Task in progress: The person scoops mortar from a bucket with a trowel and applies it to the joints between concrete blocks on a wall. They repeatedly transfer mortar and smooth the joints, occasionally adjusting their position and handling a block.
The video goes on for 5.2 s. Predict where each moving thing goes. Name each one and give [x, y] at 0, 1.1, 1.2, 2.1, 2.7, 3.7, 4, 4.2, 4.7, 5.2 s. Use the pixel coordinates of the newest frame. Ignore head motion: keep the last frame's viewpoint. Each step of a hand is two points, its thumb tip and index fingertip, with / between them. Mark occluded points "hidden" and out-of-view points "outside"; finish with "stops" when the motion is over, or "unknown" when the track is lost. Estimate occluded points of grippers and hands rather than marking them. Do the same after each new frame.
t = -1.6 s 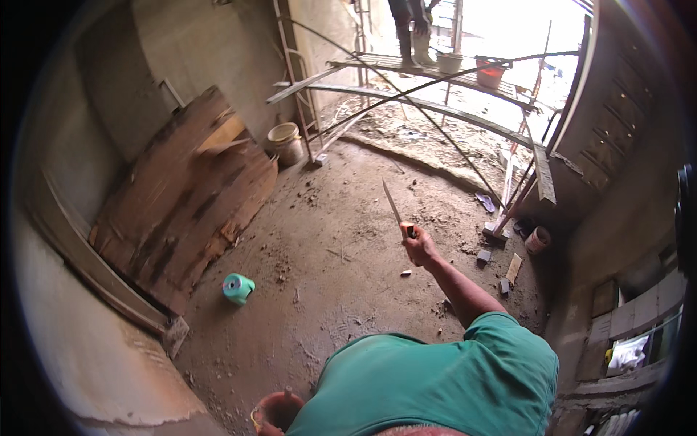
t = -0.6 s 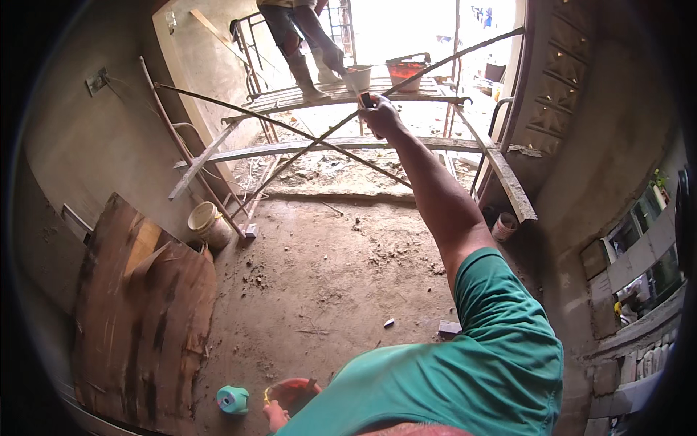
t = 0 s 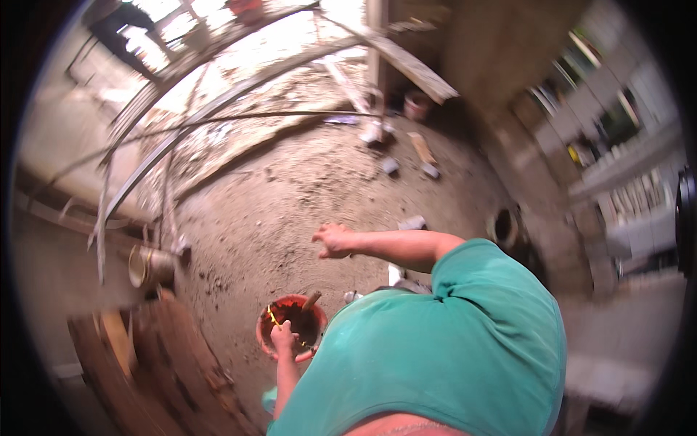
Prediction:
orange bucket with yellow handle: [292, 327] [517, 254] [519, 252] [459, 197] [536, 209] [586, 248] [587, 238] [585, 232] [576, 218] [553, 209]
wooden-handled trowel: [306, 308] [529, 275] [532, 273] [477, 226] [520, 237] [563, 253] [568, 248] [568, 239] [587, 255] [606, 287]
left hand: [288, 321]/[288, 327] [535, 244]/[533, 238] [538, 242]/[535, 237] [429, 172]/[424, 174] [530, 172]/[527, 181] [594, 225]/[589, 226] [593, 207]/[589, 209] [592, 201]/[587, 205] [580, 186]/[575, 190] [562, 183]/[554, 184]
right hand: [320, 257]/[314, 239] [522, 267]/[533, 253] [529, 266]/[535, 257] [504, 196]/[499, 209] [529, 247]/[522, 245] [563, 266]/[558, 261] [570, 258]/[563, 254] [569, 251]/[562, 246] [583, 283]/[580, 275] [599, 296]/[598, 294]

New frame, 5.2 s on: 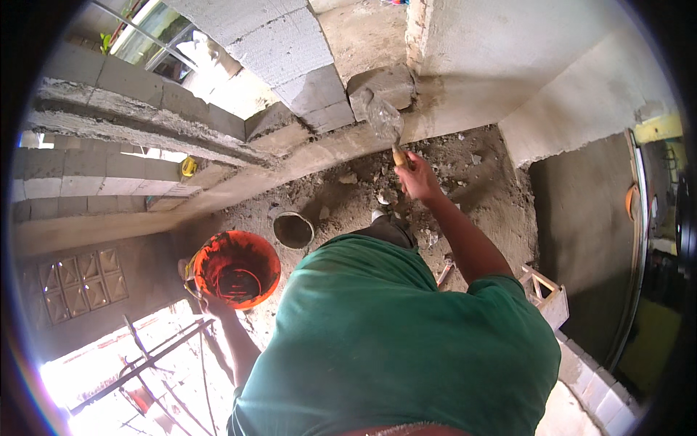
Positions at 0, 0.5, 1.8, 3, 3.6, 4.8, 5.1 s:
orange bucket with yellow handle: [236, 270] [247, 288] [261, 280] [317, 323] [346, 306] [338, 288] [338, 290]
wooden-handled trowel: [389, 131] [365, 106] [368, 102] [401, 126] [401, 100] [395, 107] [386, 109]
left hand: [200, 286]/[206, 285] [209, 301]/[215, 300] [224, 303]/[229, 301] [295, 349]/[302, 345] [333, 348]/[337, 341] [322, 331]/[326, 323] [318, 329]/[322, 322]
right hand: [394, 170]/[395, 157] [373, 136]/[378, 124] [375, 131]/[380, 121] [429, 144]/[425, 128] [434, 108]/[428, 97] [426, 126]/[420, 112] [418, 128]/[413, 113]

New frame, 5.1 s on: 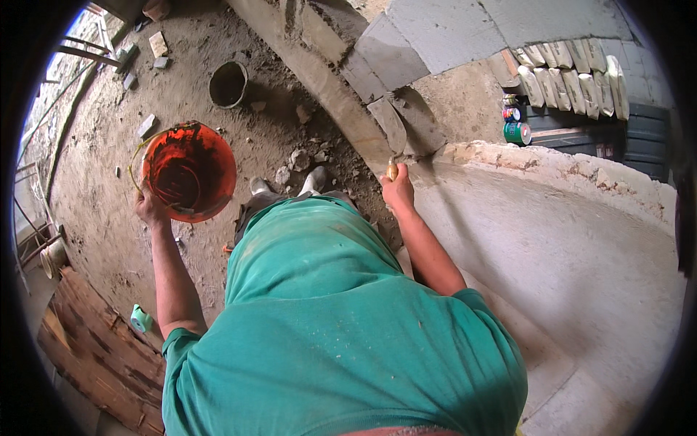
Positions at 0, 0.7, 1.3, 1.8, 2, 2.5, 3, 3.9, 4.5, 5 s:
orange bucket with yellow handle: [188, 172] [184, 189] [189, 200] [200, 216] [199, 212] [200, 198] [200, 189] [199, 184] [194, 172] [206, 167]
wooden-handled trowel: [392, 137] [384, 156] [321, 141] [317, 142] [322, 137] [321, 139] [320, 142] [316, 135] [343, 153] [353, 144]
left hand: [143, 181]/[151, 179] [143, 196]/[152, 207] [148, 214]/[157, 217] [159, 228]/[167, 227] [158, 226]/[166, 228] [158, 207]/[166, 212] [156, 200]/[164, 204] [152, 189]/[160, 193] [150, 169]/[154, 174] [160, 160]/[164, 166]
right hand: [384, 176]/[398, 166] [379, 185]/[390, 175] [347, 157]/[342, 148] [343, 138]/[340, 138] [345, 134]/[343, 135] [344, 134]/[341, 135] [342, 140]/[340, 139] [339, 137]/[336, 135] [370, 160]/[365, 159] [366, 165]/[369, 158]

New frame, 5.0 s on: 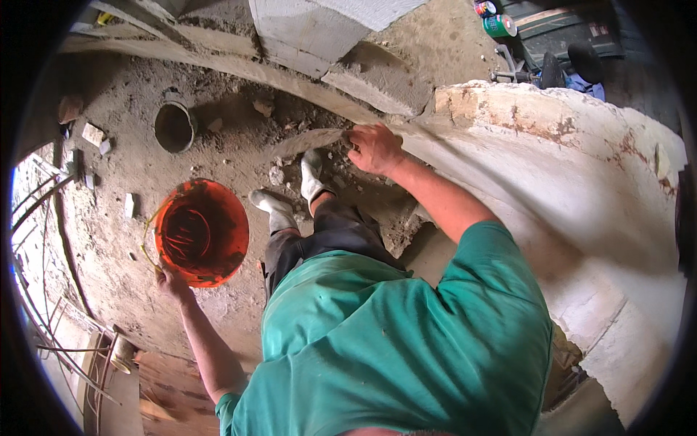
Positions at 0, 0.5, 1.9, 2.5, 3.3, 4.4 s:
orange bucket with yellow handle: [202, 233] [187, 226] [157, 217] [164, 223] [177, 223] [198, 228]
wooden-handled trowel: [327, 137] [385, 147] [364, 121] [352, 99] [249, 194] [201, 197]
left hand: [159, 259]/[167, 259] [143, 240]/[149, 243] [111, 234]/[116, 236] [120, 240]/[126, 242] [127, 223]/[135, 227] [140, 216]/[147, 208]
right hand: [351, 153]/[351, 142] [376, 169]/[373, 172] [340, 138]/[347, 137] [342, 118]/[352, 113] [298, 216]/[295, 197] [225, 215]/[225, 195]

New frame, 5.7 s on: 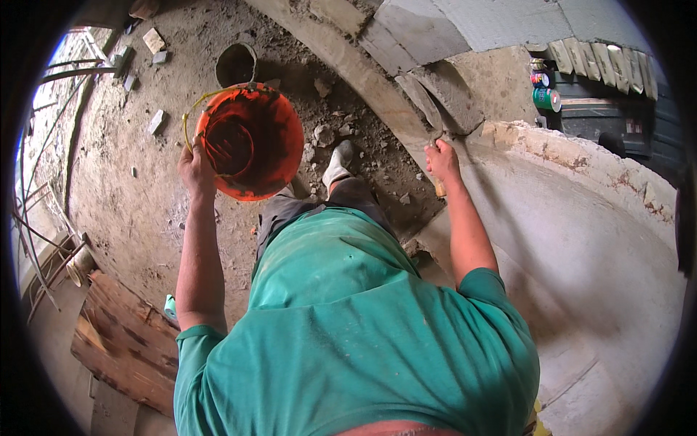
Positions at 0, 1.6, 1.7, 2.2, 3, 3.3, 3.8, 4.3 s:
orange bucket with yellow handle: [249, 142] [257, 133] [259, 131] [251, 104] [237, 135] [233, 130] [230, 134] [236, 132]
wooden-handled trowel: [430, 118] [314, 123] [312, 144] [283, 157] [422, 107] [428, 113] [422, 111] [434, 121]
left hand: [195, 139]/[205, 141] [227, 90]/[224, 102] [227, 89]/[225, 101] [198, 84]/[207, 89] [189, 127]/[198, 133] [184, 128]/[192, 136] [181, 128]/[190, 137] [187, 126]/[195, 137]
right hand: [425, 146]/[427, 151] [338, 136]/[330, 128] [339, 156]/[325, 147] [320, 177]/[313, 161] [421, 122]/[424, 123] [428, 135]/[430, 136] [417, 138]/[423, 135] [433, 150]/[433, 149]

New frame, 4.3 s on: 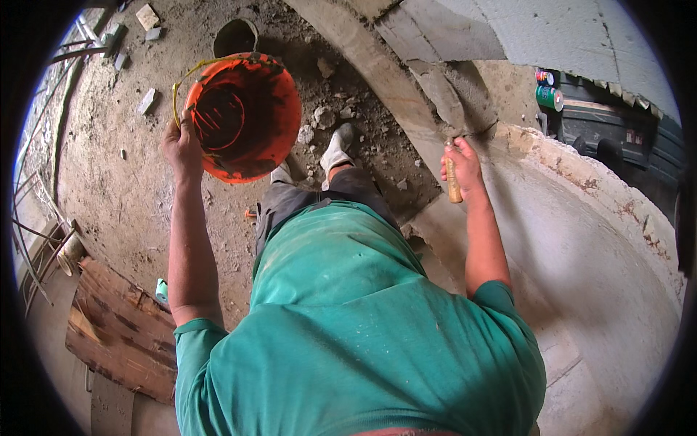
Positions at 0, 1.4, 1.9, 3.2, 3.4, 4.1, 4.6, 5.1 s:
orange bucket with yellow handle: [242, 118] [242, 103] [235, 102] [220, 105] [213, 105] [201, 95] [195, 95] [202, 96]
wooden-handled trowel: [449, 118] [444, 158] [451, 163] [454, 124] [449, 125] [446, 127] [442, 122] [401, 131]
left hand: [187, 111]/[195, 123] [192, 65]/[193, 81] [181, 68]/[188, 79] [164, 73]/[167, 85] [159, 72]/[158, 88] [142, 67]/[141, 86] [143, 69]/[143, 85] [146, 69]/[147, 83]
right hand: [446, 146]/[446, 144] [426, 180]/[432, 180] [428, 180]/[435, 180] [438, 118]/[431, 117] [433, 120]/[423, 116] [437, 126]/[426, 122] [436, 125]/[423, 121] [383, 136]/[379, 133]

